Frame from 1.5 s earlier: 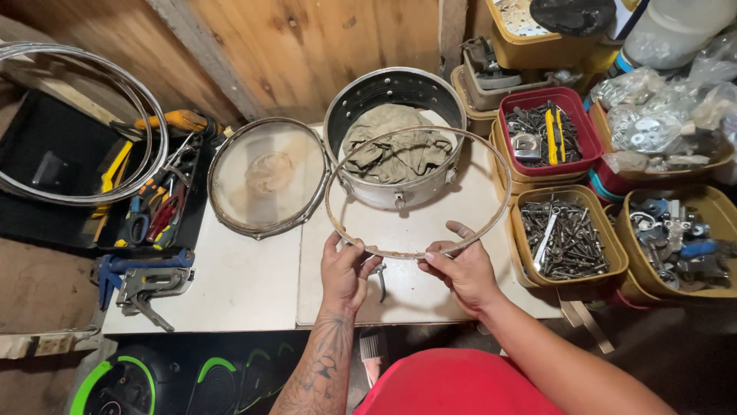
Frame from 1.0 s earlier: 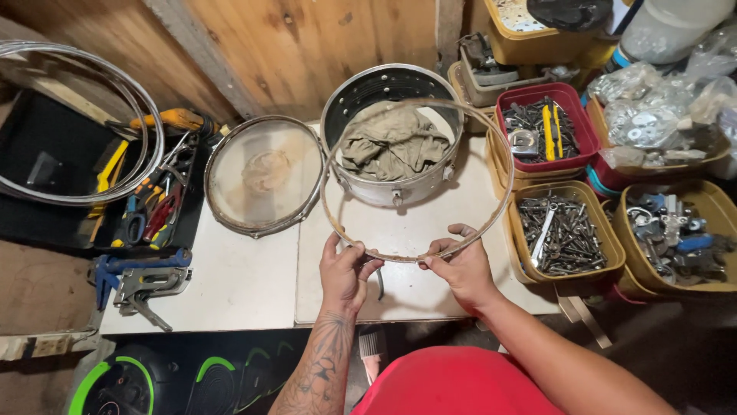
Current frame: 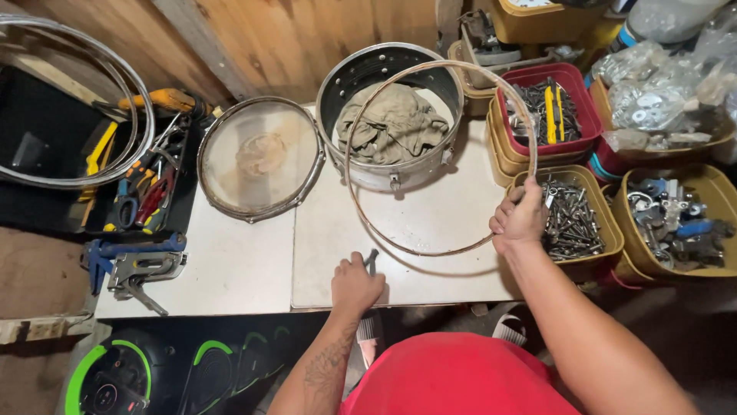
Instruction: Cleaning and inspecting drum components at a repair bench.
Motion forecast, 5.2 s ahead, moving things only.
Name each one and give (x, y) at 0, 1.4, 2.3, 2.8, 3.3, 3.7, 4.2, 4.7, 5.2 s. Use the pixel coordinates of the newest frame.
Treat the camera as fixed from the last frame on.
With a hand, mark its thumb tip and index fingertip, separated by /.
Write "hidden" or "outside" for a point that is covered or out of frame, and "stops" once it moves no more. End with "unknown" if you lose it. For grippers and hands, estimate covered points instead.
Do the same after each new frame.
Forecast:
silver metal hoop: (441, 158) (440, 153) (447, 154) (446, 152) (447, 155) (451, 151) stops
thin rusty wire ring: (441, 158) (440, 153) (447, 154) (446, 152) (447, 155) (451, 151) stops
small dark nipper pliers: (371, 262) (416, 264) (412, 262) (419, 263) (413, 262) (417, 261) (423, 260) stops
left hand: (382, 275)/(361, 264) (419, 278)/(422, 285) (422, 280)/(430, 278) (426, 276)/(429, 280) (418, 278)/(423, 283) (421, 278)/(430, 274) (428, 276)/(434, 281) (428, 282)/(439, 274) (435, 276)/(439, 282)

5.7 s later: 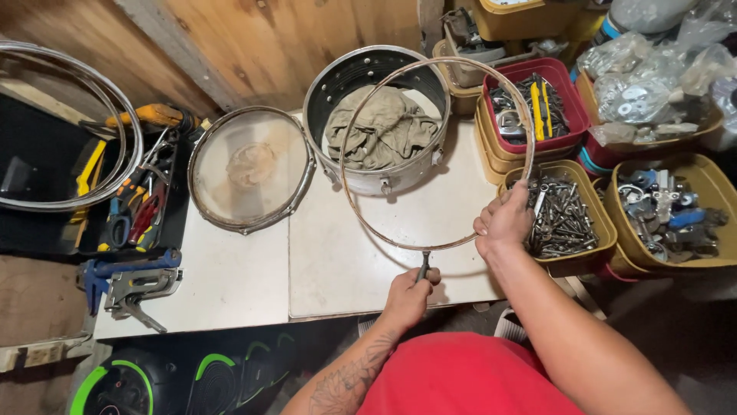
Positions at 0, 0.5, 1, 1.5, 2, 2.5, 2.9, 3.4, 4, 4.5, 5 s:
silver metal hoop: (438, 152) (435, 150) (433, 150) (439, 153) (436, 159) (436, 169) (438, 167) (436, 169) (425, 175) (384, 189) (392, 176)
thin rusty wire ring: (438, 152) (435, 150) (433, 150) (439, 153) (436, 159) (436, 169) (438, 167) (436, 169) (425, 175) (384, 189) (392, 176)
small dark nipper pliers: (424, 265) (429, 264) (425, 267) (404, 276) (381, 277) stops
left hand: (429, 284)/(439, 281) (441, 279)/(444, 282) (431, 281)/(436, 285) (408, 285)/(405, 293) (383, 240)/(377, 228) (384, 244)/(375, 232) (397, 249)/(378, 229) (396, 251)/(376, 228) (358, 238)/(355, 224) (309, 226)/(310, 225) (353, 246)/(354, 245)
right hand: (525, 180)/(505, 207) (520, 182)/(500, 209) (521, 185)/(502, 210) (527, 179)/(508, 202) (529, 175)/(510, 192) (529, 182)/(510, 198) (531, 181)/(513, 197) (526, 188)/(510, 206) (524, 168)/(509, 186) (459, 190)/(460, 196) (426, 234)/(425, 232)

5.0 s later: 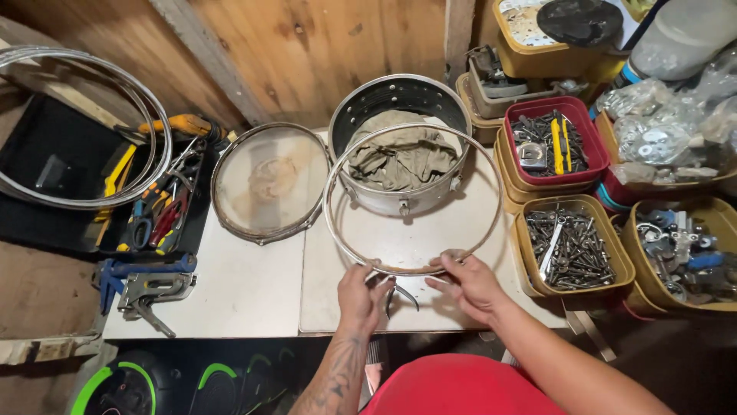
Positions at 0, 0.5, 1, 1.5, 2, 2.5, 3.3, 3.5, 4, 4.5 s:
silver metal hoop: (412, 198) (394, 203) (416, 215) (389, 209) (414, 208) (418, 211) (410, 202) (424, 201) (430, 197) (434, 202)
thin rusty wire ring: (412, 198) (394, 200) (418, 213) (391, 205) (414, 202) (418, 205) (407, 198) (419, 199) (425, 194) (424, 193)
left hand: (370, 263)/(370, 263) (316, 238)/(330, 241) (361, 275)/(365, 274) (327, 256)/(335, 258) (368, 272)/(354, 260) (348, 258)/(347, 258) (402, 265)/(404, 271) (345, 245)/(351, 248) (349, 234)/(352, 234) (360, 248)/(347, 243)
right hand: (443, 257)/(442, 255) (483, 223)/(461, 226) (456, 272)/(458, 254) (458, 253)/(456, 246) (469, 257)/(466, 246) (472, 254)/(470, 236) (444, 255)/(442, 251) (461, 255)/(460, 245) (483, 240)/(480, 233) (493, 225)/(493, 232)

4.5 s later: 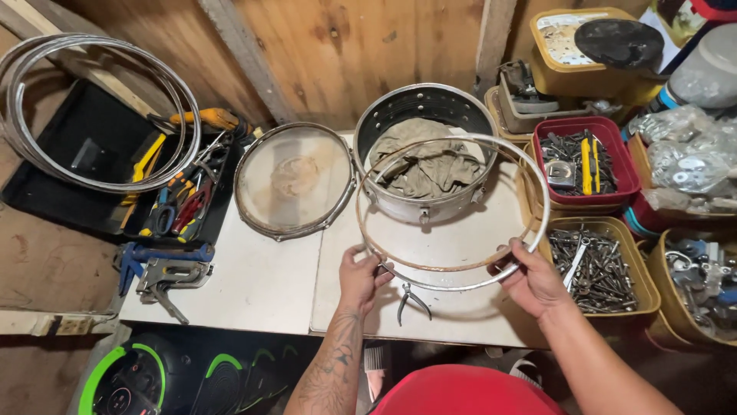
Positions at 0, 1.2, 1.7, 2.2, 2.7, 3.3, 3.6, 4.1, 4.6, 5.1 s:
silver metal hoop: (456, 213) (458, 218) (451, 196) (348, 175) (288, 168) (292, 175) stops
thin rusty wire ring: (446, 204) (441, 208) (382, 166) (62, 146) (54, 231) (287, 186) (391, 189) (435, 192) (410, 193) (355, 242)
tan drumhead remnant ring: hidden (440, 209) (381, 166) (71, 145) (70, 234) (292, 186) (392, 189) (434, 192) (411, 192) (357, 239)
left hand: (377, 254)/(364, 247) (369, 236)/(362, 233) (321, 228)/(314, 212) (108, 298)/(84, 290) (66, 378)/(42, 371) (248, 283)/(242, 271) (333, 259)/(330, 251) (367, 254)/(364, 247) (427, 224)/(423, 214) (352, 228)/(351, 230)
right hand: (514, 241)/(513, 248) (507, 253)/(512, 244) (507, 262)/(513, 231) (406, 222)/(408, 201) (322, 191)/(327, 207) (388, 231)/(388, 224) (462, 239)/(464, 243) (512, 241)/(511, 242) (448, 230)/(449, 220) (358, 238)/(357, 235)

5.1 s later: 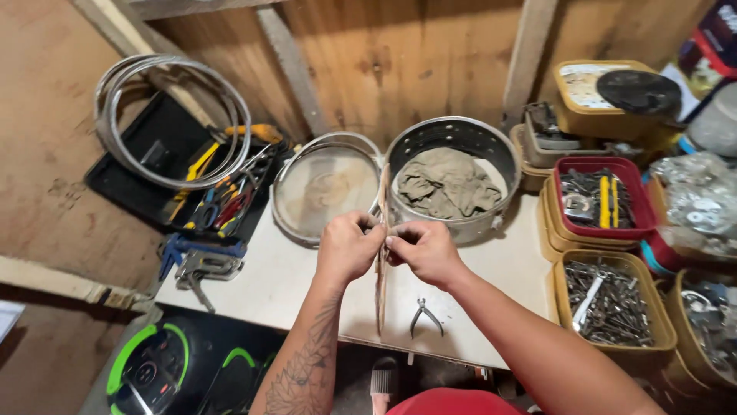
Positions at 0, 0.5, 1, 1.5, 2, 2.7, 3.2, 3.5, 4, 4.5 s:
thin rusty wire ring: (382, 244) (334, 249) (299, 263) (205, 260) (157, 296) (208, 180) (325, 196) (326, 189) stops
tan drumhead remnant ring: (383, 244) (383, 248) (421, 250) (433, 230) (341, 184) (328, 190) stops
crumpled khaki rag: (447, 183) (447, 183) (447, 183) (447, 183) (447, 183) (447, 183) (447, 183) (449, 184) (479, 195) (565, 195)
left hand: (383, 228)/(381, 231) (292, 227)/(291, 226) (227, 227)/(231, 221) (111, 255)/(110, 256) (46, 327)/(42, 336) (165, 230)/(164, 225) (347, 230)/(344, 226) (449, 195)/(452, 188) (486, 184)/(483, 185) (542, 186)/(540, 176)
right hand: (386, 239)/(385, 238) (415, 247)/(413, 249) (487, 230)/(485, 232) (495, 219)/(496, 219) (412, 160)/(411, 168) (443, 219)/(449, 226) (541, 309)/(542, 306) (572, 323)/(570, 319) (595, 336)/(591, 331) (608, 197)/(556, 185)

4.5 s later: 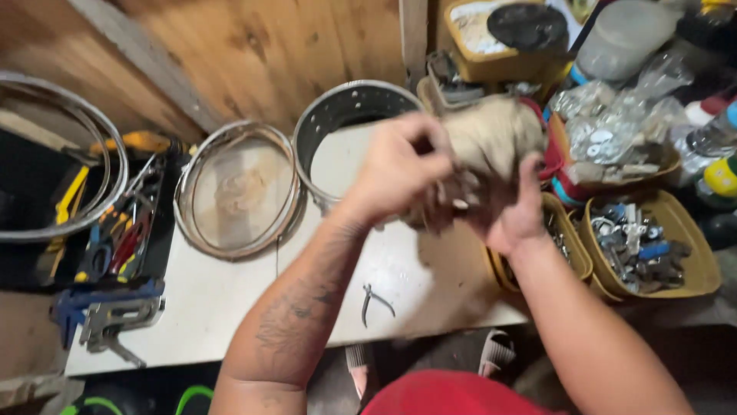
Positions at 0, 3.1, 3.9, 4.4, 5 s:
crumpled khaki rag: (478, 156) (209, 286) (383, 323) outside outside
right hand: (515, 157)/(466, 149) (216, 332)/(203, 313) (399, 357)/(402, 345) outside outside

